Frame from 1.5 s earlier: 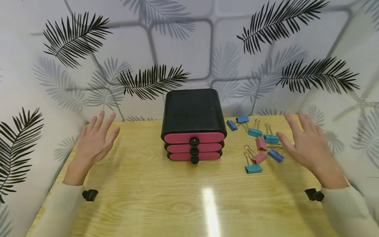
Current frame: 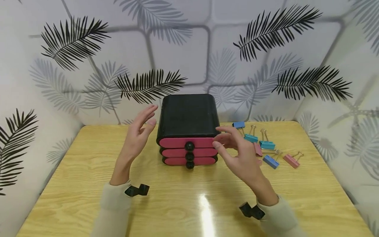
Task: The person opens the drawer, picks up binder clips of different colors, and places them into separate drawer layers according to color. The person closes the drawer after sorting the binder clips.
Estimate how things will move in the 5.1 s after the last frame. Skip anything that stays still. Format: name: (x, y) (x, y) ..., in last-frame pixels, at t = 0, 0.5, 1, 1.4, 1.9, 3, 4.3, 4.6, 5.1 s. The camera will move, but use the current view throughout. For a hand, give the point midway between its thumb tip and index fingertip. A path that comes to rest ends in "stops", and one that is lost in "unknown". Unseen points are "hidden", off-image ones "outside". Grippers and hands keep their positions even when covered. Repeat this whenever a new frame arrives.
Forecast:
pink drawer with black knob: (189, 142) (189, 142) (190, 142) (189, 144) (189, 147) (190, 157) (191, 162) stops
left hand: (160, 114) (169, 118) stops
right hand: (214, 136) (195, 146) (190, 147) (190, 148) (189, 154) (191, 176) (195, 188) (209, 183) (235, 171)

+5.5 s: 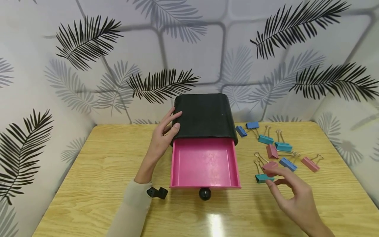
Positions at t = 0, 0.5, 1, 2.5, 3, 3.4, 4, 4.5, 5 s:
teal binder clip: (264, 178) (264, 178) (264, 178) (263, 176) (266, 166) (268, 161) (268, 158) (263, 158) (255, 157)
right hand: (261, 172) (263, 168) (264, 168) (260, 172) (263, 164) (266, 161) (268, 160) (264, 162) (257, 161)

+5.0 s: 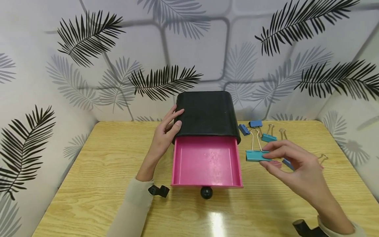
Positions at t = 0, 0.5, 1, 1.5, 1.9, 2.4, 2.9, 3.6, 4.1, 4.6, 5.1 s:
teal binder clip: (258, 156) (245, 157) (231, 158) (216, 162) (205, 164) (194, 169) (188, 174) (187, 178) stops
right hand: (260, 161) (249, 159) (237, 161) (223, 164) (212, 164) (201, 168) (194, 173) (192, 174) (192, 172) (200, 169) (211, 166)

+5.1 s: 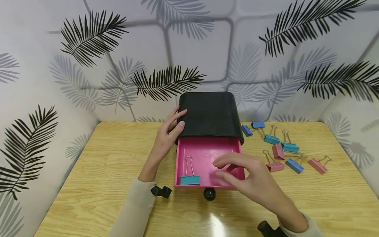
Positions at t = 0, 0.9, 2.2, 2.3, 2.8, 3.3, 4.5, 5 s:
right hand: (215, 167) (248, 143) (264, 130) (264, 130) (266, 128) (267, 126) (264, 136) (265, 135)

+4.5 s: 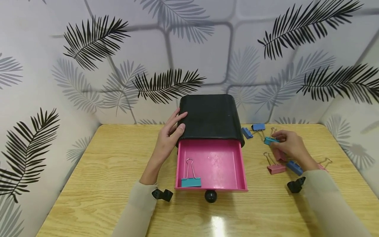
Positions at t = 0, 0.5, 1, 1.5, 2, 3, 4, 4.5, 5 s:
teal binder clip: (271, 141) (272, 140) (276, 137) (276, 138) (277, 138) (263, 145) (235, 160) (223, 169) (215, 173)
right hand: (265, 139) (265, 137) (271, 134) (272, 137) (275, 138) (263, 148) (238, 162) (228, 170) (219, 174)

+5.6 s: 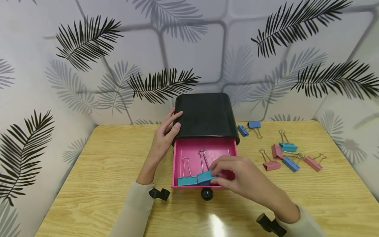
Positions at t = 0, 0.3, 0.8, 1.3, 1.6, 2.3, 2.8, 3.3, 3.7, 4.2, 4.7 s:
right hand: (211, 175) (210, 176) (212, 174) (224, 157) (234, 148) (253, 133) (264, 128) (275, 128) (282, 134) (281, 140) (280, 143)

